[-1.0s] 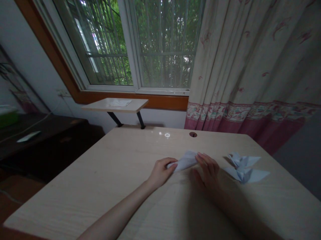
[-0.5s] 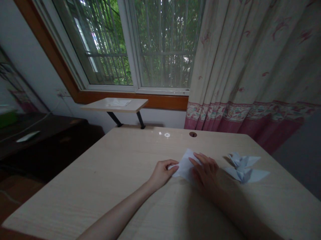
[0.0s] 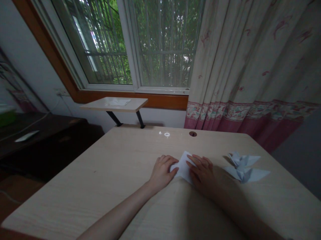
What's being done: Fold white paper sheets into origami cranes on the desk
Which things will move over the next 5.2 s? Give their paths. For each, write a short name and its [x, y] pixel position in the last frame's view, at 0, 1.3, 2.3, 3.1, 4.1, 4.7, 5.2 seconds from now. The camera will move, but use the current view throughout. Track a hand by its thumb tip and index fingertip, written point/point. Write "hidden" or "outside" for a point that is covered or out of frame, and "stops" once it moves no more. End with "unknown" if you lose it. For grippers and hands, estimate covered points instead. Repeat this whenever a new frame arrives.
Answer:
left hand: [178, 168]/[179, 163] [180, 174]/[184, 174] [178, 170]/[180, 162] [173, 165]/[179, 161] [182, 180]/[181, 155] [183, 181]/[180, 164] [183, 181]/[183, 166]
right hand: [194, 170]/[187, 164] [194, 172]/[186, 166] [195, 177]/[187, 175] [189, 190]/[184, 170] [194, 173]/[187, 168] [197, 171]/[193, 170] [195, 171]/[189, 170]

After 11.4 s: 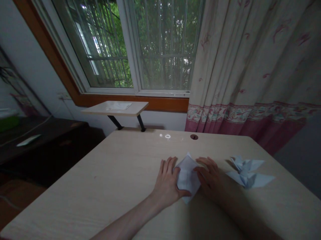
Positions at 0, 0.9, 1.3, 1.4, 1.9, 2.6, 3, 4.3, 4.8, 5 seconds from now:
left hand: [190, 197]/[181, 170] [186, 193]/[183, 171] [183, 188]/[185, 177] [182, 185]/[185, 177] [178, 179]/[185, 178] [176, 176]/[185, 177] [178, 180]/[186, 181] [187, 182]/[181, 180] [187, 185]/[183, 174] [187, 184]/[185, 168]
right hand: [201, 173]/[195, 171] [205, 172]/[198, 169] [205, 171]/[199, 169] [205, 172]/[200, 170] [204, 174]/[198, 176] [205, 179]/[196, 182] [203, 178]/[198, 180] [196, 178]/[195, 181] [196, 178]/[192, 176] [196, 178]/[193, 176]

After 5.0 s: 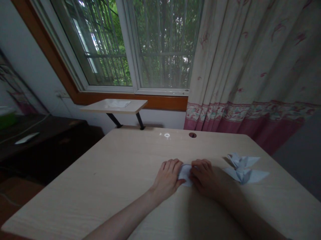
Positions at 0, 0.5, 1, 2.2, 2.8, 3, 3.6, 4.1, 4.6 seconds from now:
left hand: [185, 180]/[183, 165] [184, 176]/[184, 163] [183, 176]/[185, 167] [180, 179]/[185, 166] [182, 179]/[182, 164] [182, 178]/[181, 164] [182, 179]/[181, 164] [179, 176]/[180, 163] [176, 174]/[184, 167]
right hand: [194, 175]/[191, 173] [194, 175]/[187, 164] [192, 176]/[186, 167] [195, 178]/[186, 166] [190, 178]/[190, 164] [190, 178]/[191, 164] [190, 178]/[190, 163] [196, 175]/[189, 164] [200, 179]/[186, 167]

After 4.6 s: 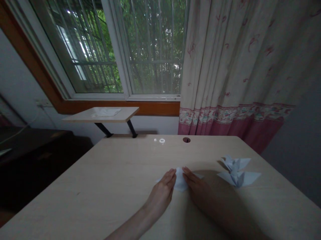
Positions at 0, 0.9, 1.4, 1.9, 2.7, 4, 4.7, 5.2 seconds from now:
left hand: [171, 184]/[180, 176] [176, 189]/[178, 184] [175, 184]/[178, 188] [176, 184]/[179, 188] [176, 185]/[177, 187] [176, 191]/[177, 187] [177, 191]/[182, 185] [175, 187]/[182, 183]
right hand: [197, 187]/[182, 175] [190, 188]/[184, 181] [189, 183]/[184, 184] [187, 181]/[184, 182] [188, 183]/[183, 177] [195, 182]/[184, 182] [200, 187]/[181, 178] [194, 186]/[182, 178]

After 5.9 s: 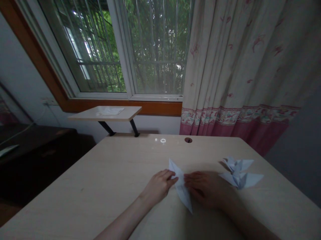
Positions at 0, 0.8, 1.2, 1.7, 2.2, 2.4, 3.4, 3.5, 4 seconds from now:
left hand: [174, 182]/[179, 181] [182, 195]/[184, 188] [183, 198]/[185, 191] [174, 192]/[184, 184] [172, 191]/[181, 183] [177, 194]/[182, 184] [177, 183]/[178, 187] [177, 184]/[178, 185] [178, 184]/[182, 181]
right hand: [193, 191]/[184, 188] [193, 183]/[182, 175] [189, 183]/[181, 175] [190, 183]/[182, 173] [194, 188]/[183, 179] [190, 191]/[183, 178] [189, 184]/[183, 183] [189, 183]/[183, 182] [189, 183]/[182, 179]

